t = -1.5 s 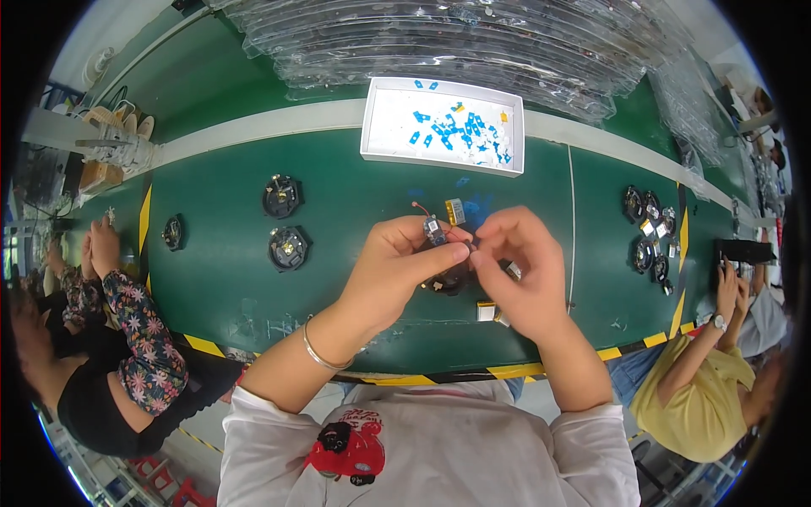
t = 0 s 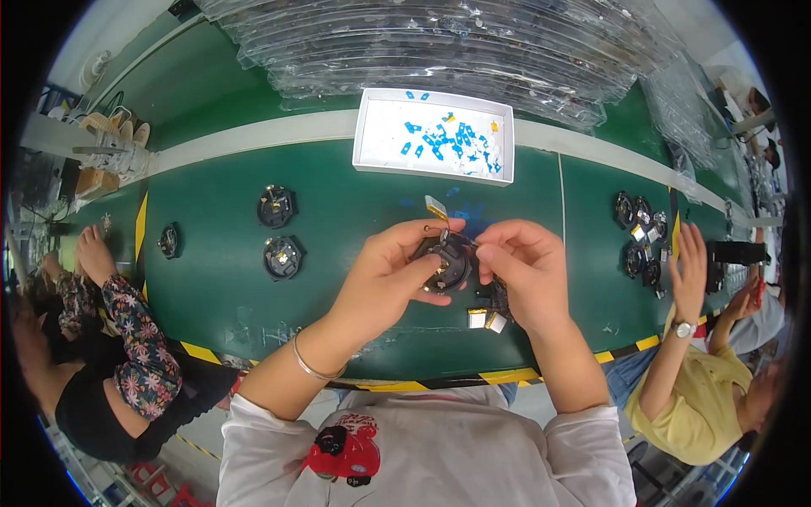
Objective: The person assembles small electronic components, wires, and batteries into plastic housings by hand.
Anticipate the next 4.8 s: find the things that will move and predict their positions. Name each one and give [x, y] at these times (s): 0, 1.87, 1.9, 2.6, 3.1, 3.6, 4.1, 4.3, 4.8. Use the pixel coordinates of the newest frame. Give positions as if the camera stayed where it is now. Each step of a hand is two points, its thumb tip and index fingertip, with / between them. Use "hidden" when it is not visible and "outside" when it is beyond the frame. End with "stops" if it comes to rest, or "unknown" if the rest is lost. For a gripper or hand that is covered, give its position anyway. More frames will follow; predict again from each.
black round plastic housing: [444, 264] [436, 278] [437, 278] [640, 260] hidden hidden hidden hidden hidden
small circuit board with wired battery: hidden hidden hidden [507, 281] [486, 281] [457, 263] [458, 272] [467, 267] [442, 276]
left hand: [442, 255]/[458, 228] [449, 259]/[457, 252] [450, 260]/[458, 253] [486, 313]/[502, 294] [477, 307]/[472, 298] [450, 267]/[442, 272] [457, 275]/[468, 265] [461, 279]/[469, 275] [437, 268]/[440, 266]
right hand: [480, 251]/[478, 240] [473, 247]/[469, 227] [473, 246]/[467, 228] [646, 227]/[649, 221] [508, 285]/[510, 280] [480, 270]/[471, 250] [481, 276]/[476, 260] [477, 268]/[477, 262] [453, 258]/[455, 254]

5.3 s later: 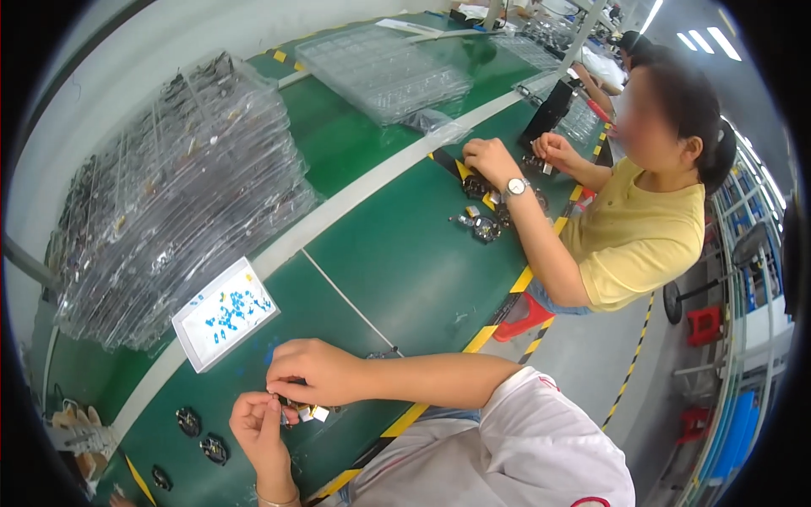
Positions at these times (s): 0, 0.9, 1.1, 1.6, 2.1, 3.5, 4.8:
small circuit board with wired battery: [281, 403] [286, 397] [293, 410] [294, 416] [278, 399] [284, 379] [286, 405]
black round plastic housing: [188, 421] [188, 421] [188, 421] [188, 421] [188, 421] [223, 391] [260, 401]
left hand: [271, 397]/[272, 398] [281, 403]/[278, 404] [280, 406]/[278, 408] [283, 407]/[281, 407] [272, 398]/[271, 399] [228, 396]/[218, 388] [268, 397]/[261, 377]
right hand: [279, 389]/[279, 383] [286, 400]/[283, 391] [287, 404]/[285, 393] [288, 402]/[286, 398] [272, 326]/[266, 324] [291, 375]/[284, 368] [291, 401]/[284, 393]

